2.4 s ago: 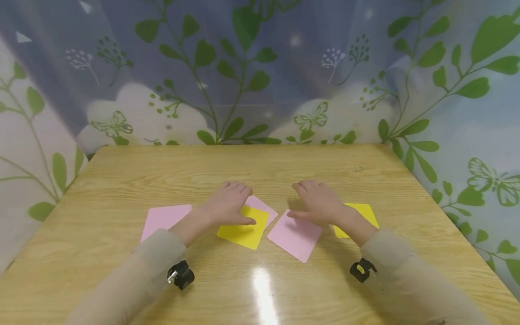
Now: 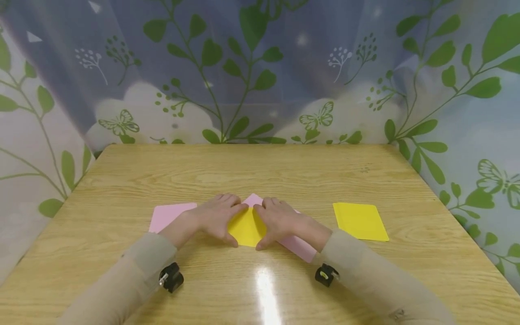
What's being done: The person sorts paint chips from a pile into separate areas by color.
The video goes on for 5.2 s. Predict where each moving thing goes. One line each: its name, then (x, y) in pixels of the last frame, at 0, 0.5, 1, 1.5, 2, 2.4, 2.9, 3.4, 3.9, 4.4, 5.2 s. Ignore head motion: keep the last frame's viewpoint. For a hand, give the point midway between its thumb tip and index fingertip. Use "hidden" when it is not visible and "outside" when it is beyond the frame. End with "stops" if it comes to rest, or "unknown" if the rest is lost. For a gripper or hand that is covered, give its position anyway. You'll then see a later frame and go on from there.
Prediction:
yellow square paint chip: (247, 227) (246, 225) (246, 224) (246, 224) (246, 214) (242, 213) (257, 210) (286, 211) (323, 214) (347, 216) (360, 216)
left hand: (245, 222) (244, 221) (242, 221) (243, 220) (243, 213) (238, 211) (255, 209) (283, 210) (314, 211) (335, 214) (347, 215)
right hand: (257, 224) (256, 224) (255, 224) (254, 223) (253, 214) (249, 213) (260, 209) (288, 210) (322, 213) (343, 215) (362, 215)

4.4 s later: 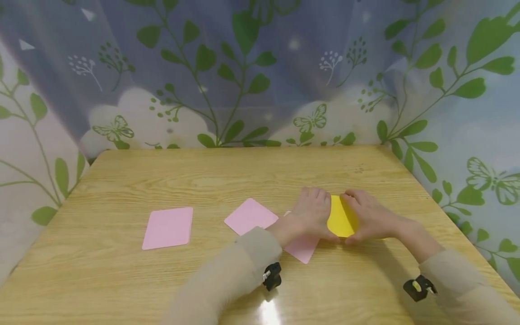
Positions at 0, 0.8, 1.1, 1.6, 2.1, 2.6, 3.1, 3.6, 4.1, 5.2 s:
yellow square paint chip: (341, 216) (354, 215) (355, 217) (357, 219) stops
left hand: (330, 214) (342, 215) (342, 217) (344, 217) (344, 218) (343, 218) (321, 200) (278, 190) (250, 204) (244, 214)
right hand: (338, 215) (356, 215) (356, 217) (358, 218) (358, 219) (357, 218) (349, 195) (316, 189) (280, 198) (257, 217)

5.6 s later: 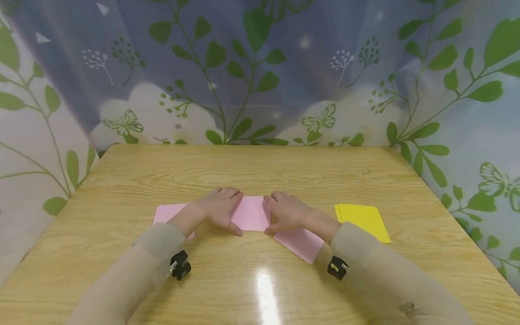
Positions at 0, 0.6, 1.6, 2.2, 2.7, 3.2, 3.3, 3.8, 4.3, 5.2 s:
pink square paint chip: (250, 213) (250, 213) (250, 212) (248, 204) (231, 204) (212, 210) (208, 211) (187, 212) (176, 220) (172, 221)
left hand: (245, 210) (246, 209) (246, 209) (245, 203) (230, 203) (211, 208) (208, 210) (191, 211) (180, 218) (176, 219)
right hand: (265, 210) (259, 210) (258, 209) (256, 202) (238, 205) (224, 209) (221, 209) (200, 210) (190, 216) (187, 219)

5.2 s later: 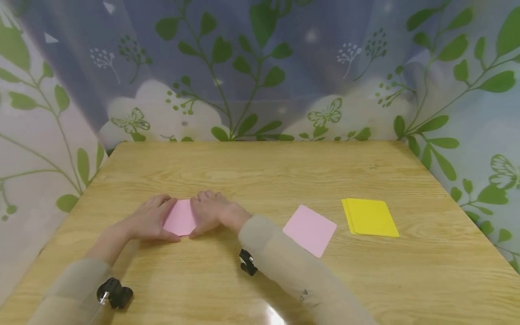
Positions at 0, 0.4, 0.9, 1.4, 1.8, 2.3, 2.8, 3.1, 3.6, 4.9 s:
left hand: (184, 215) (184, 213) (212, 193) (244, 196) (274, 203) (304, 220) (306, 222) (305, 222) (303, 220) (298, 217)
right hand: (195, 215) (195, 214) (223, 193) (264, 190) (296, 193) (313, 219) (312, 229) (313, 228) (313, 223) (307, 220)

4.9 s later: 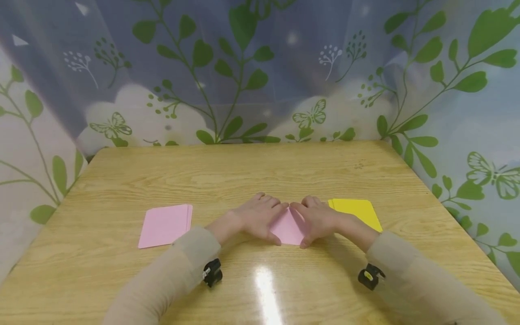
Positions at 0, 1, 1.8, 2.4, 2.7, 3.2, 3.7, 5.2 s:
pink square paint chip: (288, 226) (287, 224) (288, 227) (287, 229) (286, 227) (279, 217) (245, 213) (159, 225)
left hand: (284, 219) (283, 221) (283, 223) (282, 224) (284, 223) (276, 213) (245, 209) (165, 221)
right hand: (293, 222) (291, 223) (291, 225) (290, 227) (290, 225) (282, 213) (252, 208) (176, 222)

